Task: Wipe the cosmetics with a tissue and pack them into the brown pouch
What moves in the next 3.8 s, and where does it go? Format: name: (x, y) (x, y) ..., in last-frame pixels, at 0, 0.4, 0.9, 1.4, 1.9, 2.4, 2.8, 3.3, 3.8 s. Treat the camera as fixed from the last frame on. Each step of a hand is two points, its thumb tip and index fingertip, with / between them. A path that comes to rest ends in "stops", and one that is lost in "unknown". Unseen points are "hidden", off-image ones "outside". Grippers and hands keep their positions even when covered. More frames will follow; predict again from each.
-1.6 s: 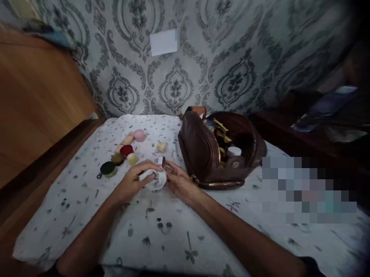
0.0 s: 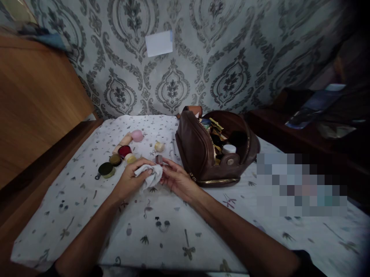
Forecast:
white tissue: (150, 175) (144, 171) (154, 169) (160, 178) (145, 169) (147, 170) (162, 191) (159, 194) (162, 197)
red lip gloss tube: (160, 163) (162, 169) (164, 176) (161, 164) (161, 173) (165, 167) (166, 169) (191, 163) (229, 108)
left hand: (153, 169)/(155, 167) (145, 161)/(144, 159) (159, 173)/(156, 158) (162, 178)/(169, 171) (151, 165)/(151, 162) (154, 167)/(154, 164) (169, 191)/(172, 190) (165, 196)/(164, 189) (168, 197)/(168, 194)
right hand: (162, 168)/(160, 158) (160, 167)/(158, 163) (161, 169)/(159, 162) (162, 165)/(162, 158) (160, 168)/(158, 162) (165, 162)/(163, 160) (166, 163)/(165, 164) (196, 156)/(173, 146) (229, 113)/(222, 104)

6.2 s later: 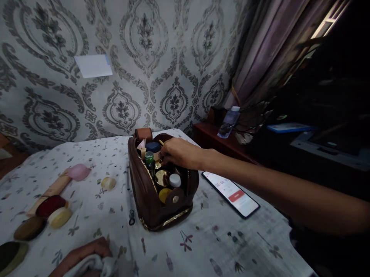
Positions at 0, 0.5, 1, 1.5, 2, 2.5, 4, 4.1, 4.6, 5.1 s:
white tissue: hidden hidden hidden (90, 259) (23, 234) (60, 171) (73, 260) (72, 259) (72, 260) (73, 267)
pink round jar: (79, 172) (79, 172) (79, 172) (79, 172) (79, 172) (77, 172) (108, 218) (110, 220) (111, 227) (115, 222)
right hand: (169, 157)/(166, 162) (166, 160)/(160, 161) (166, 165)/(170, 174) (116, 264)/(113, 276) (97, 237)/(96, 239) (101, 253)/(92, 258) (100, 248)/(107, 210) (98, 250)/(108, 209) (99, 253)/(103, 220) (95, 251)/(106, 218)

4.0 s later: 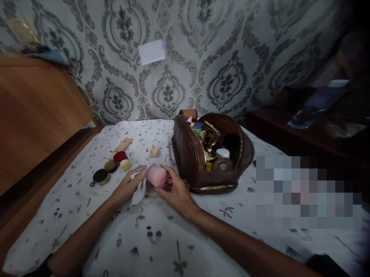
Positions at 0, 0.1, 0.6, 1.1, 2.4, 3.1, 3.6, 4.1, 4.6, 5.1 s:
white tissue: (139, 189) (140, 186) (141, 186) (144, 187) (144, 181) (147, 184) (145, 186) (145, 186) (144, 183) (140, 180)
left hand: (146, 170)/(150, 170) (147, 170)/(153, 173) (147, 174)/(150, 172) (151, 183)/(158, 177) (148, 182)/(158, 173) (147, 185)/(159, 176) (147, 187)/(159, 180) (149, 187)/(160, 180) (147, 185)/(158, 181) (146, 180)/(154, 173)
right hand: (155, 189)/(158, 167) (153, 189)/(159, 167) (154, 192)/(156, 173) (152, 188)/(157, 173) (159, 177)/(156, 167) (161, 174)/(156, 171) (164, 170)/(159, 174) (164, 172)/(159, 172) stops

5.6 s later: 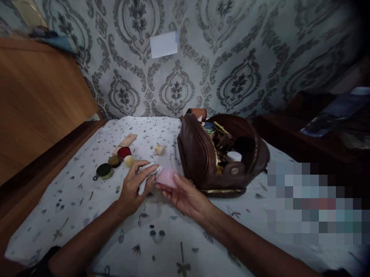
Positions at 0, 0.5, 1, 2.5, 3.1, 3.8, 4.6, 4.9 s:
white tissue: (147, 175) (150, 181) (148, 172) (148, 179) (149, 183) (148, 182) (145, 184) (138, 186)
pink round jar: (166, 178) (167, 177) (163, 182) (160, 183) (161, 182) (164, 178) (165, 177) (165, 189)
left hand: (152, 176)/(160, 165) (156, 182)/(164, 178) (150, 174)/(154, 172) (161, 194)/(160, 164) (160, 187)/(160, 168) (167, 192)/(163, 167) (157, 178)/(156, 168) (151, 170)/(148, 171)
right hand: (172, 175)/(165, 172) (169, 177)/(164, 171) (162, 187)/(163, 175) (164, 188)/(162, 172) (168, 180)/(158, 182) (167, 184)/(164, 167) (169, 185)/(164, 162) (161, 217)/(163, 179)

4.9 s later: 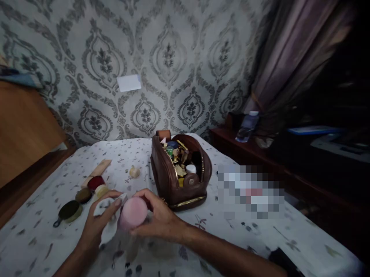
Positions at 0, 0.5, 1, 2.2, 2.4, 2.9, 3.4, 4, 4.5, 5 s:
white tissue: (109, 217) (113, 214) (115, 215) (125, 215) (125, 215) (124, 222) (120, 215) (94, 183) (92, 184) (98, 193)
pink round jar: (134, 213) (188, 142) (179, 143) (178, 152) (177, 151) (177, 151) (175, 154) stops
red jar with gold lid: (95, 184) (95, 184) (95, 184) (95, 184) (95, 184) (95, 184) (95, 184) (95, 184) (97, 187) (105, 196)
small cream-colored jar: (134, 172) (134, 172) (134, 172) (134, 172) (134, 172) (134, 172) (134, 172) (129, 176) (125, 179) (124, 184)
left hand: (122, 196)/(120, 198) (128, 194)/(124, 195) (130, 196)/(127, 198) (136, 206)/(136, 209) (136, 207)/(135, 209) (135, 206)/(134, 207) (129, 198)/(130, 199) (97, 188)/(101, 172) (99, 188)/(99, 177) unknown
right hand: (131, 245)/(133, 203) (183, 152)/(186, 134) (180, 151)/(180, 137) (178, 154)/(176, 149) (176, 153)/(175, 147) (175, 151)/(174, 145) (152, 168)/(149, 167) (130, 179)/(125, 172) (124, 183)/(121, 178) (115, 201)/(119, 181)

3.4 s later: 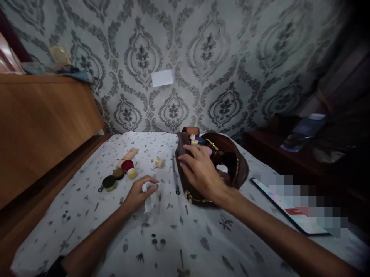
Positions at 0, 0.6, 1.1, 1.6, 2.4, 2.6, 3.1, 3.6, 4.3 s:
white tissue: (150, 197) (126, 166) (125, 167) (130, 175) (143, 194) (141, 193) (136, 197) (136, 208) (134, 194)
red jar with gold lid: (127, 165) (127, 165) (128, 170) (135, 179) (150, 198) (149, 198) (147, 195) (150, 192) (152, 194)
small cream-colored jar: (160, 162) (155, 166) (151, 168) (152, 172) stops
left hand: (159, 185)/(158, 186) (128, 171)/(132, 159) (130, 171)/(130, 162) unknown
right hand: (183, 162)/(179, 161) (156, 169)/(151, 162) (151, 171)/(148, 167) (145, 184)/(149, 168) (149, 207)/(151, 192) (148, 208)/(149, 192) (146, 206)/(149, 187) (148, 200)/(153, 183) (148, 202)/(152, 184)

